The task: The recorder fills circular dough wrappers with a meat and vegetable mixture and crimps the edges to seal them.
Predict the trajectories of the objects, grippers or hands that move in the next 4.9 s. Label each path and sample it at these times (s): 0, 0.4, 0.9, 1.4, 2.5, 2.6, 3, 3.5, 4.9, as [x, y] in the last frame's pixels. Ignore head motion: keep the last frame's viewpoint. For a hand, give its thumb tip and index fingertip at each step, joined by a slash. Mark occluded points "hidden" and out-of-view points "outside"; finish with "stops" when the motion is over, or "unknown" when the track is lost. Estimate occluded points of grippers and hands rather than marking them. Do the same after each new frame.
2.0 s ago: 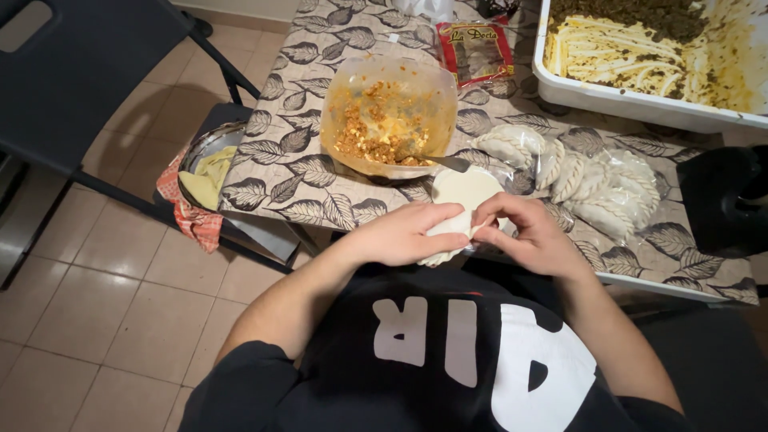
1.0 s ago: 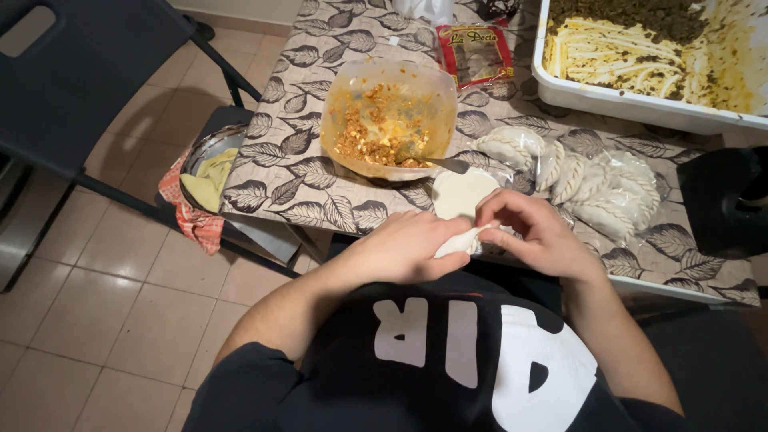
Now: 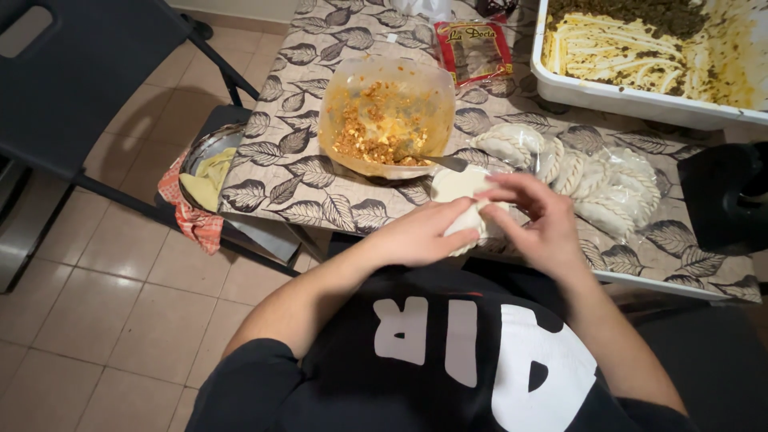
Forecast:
crimped empanada: [466, 226] [481, 191] [469, 181] [470, 195] [466, 187] [490, 176] [555, 92] [486, 110] [494, 106]
round dough wrapper: [460, 186] [460, 186] [460, 186] [460, 186] [460, 186] [460, 186] [460, 186] [460, 186] [530, 201]
left hand: [476, 231]/[473, 216] [488, 202]/[472, 172] [440, 226]/[442, 221] [446, 215]/[445, 216] [468, 225]/[468, 211] [463, 229]/[464, 220] [461, 228]/[456, 230] [458, 214]/[456, 183] [504, 179]/[508, 183]
right hand: [488, 206]/[491, 177] [486, 220]/[493, 175] [496, 229]/[494, 196] [504, 220]/[501, 221] [465, 201]/[463, 178] [481, 187]/[477, 171] [556, 95]/[557, 70] [498, 133]/[498, 118] [515, 198]/[514, 194]

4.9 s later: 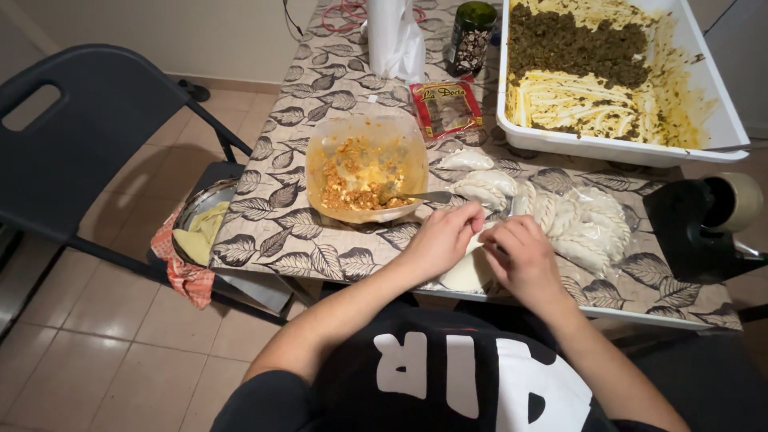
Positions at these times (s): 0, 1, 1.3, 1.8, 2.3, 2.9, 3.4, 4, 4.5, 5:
round dough wrapper: [470, 264] [486, 262] [564, 315] [515, 236] [404, 259] [295, 266] [282, 241] [307, 247] [277, 209] [330, 174]
metal spoon: [416, 197] [416, 197] [416, 197] [416, 197] [416, 197] [408, 201] [396, 156] [389, 197] [407, 163] [365, 181]
left hand: [474, 228]/[478, 232] [445, 239]/[463, 219] [439, 231]/[444, 223] [458, 269]/[464, 268] [404, 216]/[463, 217] [285, 254]/[310, 233] [265, 244]/[287, 219] [288, 250]/[315, 230] [257, 203]/[286, 180] [305, 167]/[334, 146]
right hand: [487, 245]/[485, 242] [522, 282]/[502, 267] [569, 285]/[553, 284] [515, 198]/[504, 195] [430, 229]/[417, 209] [435, 211]/[428, 204] [427, 160]/[438, 165] [402, 204]/[390, 207] [436, 167]/[419, 165] [423, 228]/[388, 193]

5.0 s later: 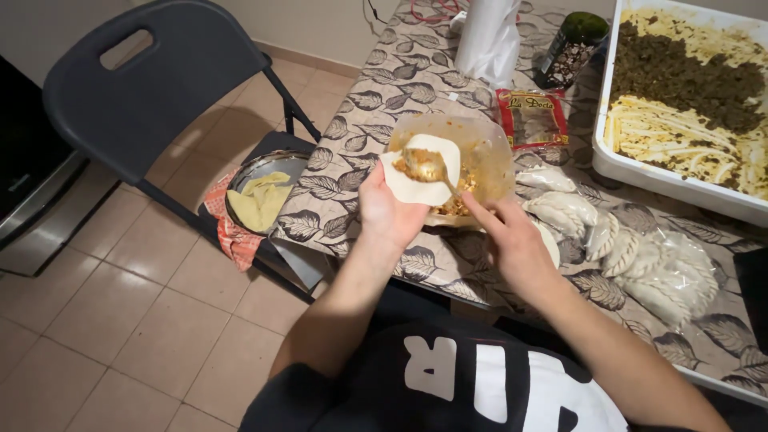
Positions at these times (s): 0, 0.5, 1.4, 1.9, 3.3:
round dough wrapper: [421, 169] [364, 174] [374, 211] [437, 167] [430, 166]
metal spoon: [446, 181] [493, 176] [471, 201] [481, 150] [473, 193]
left hand: [385, 155]/[417, 139] [325, 167]/[354, 145] [333, 198]/[365, 179] [401, 152]/[432, 138] [392, 153]/[422, 141]
right hand: [494, 240]/[467, 198] [546, 207]/[516, 194] [509, 214]/[492, 210] [523, 202]/[500, 170] [522, 236]/[496, 213]

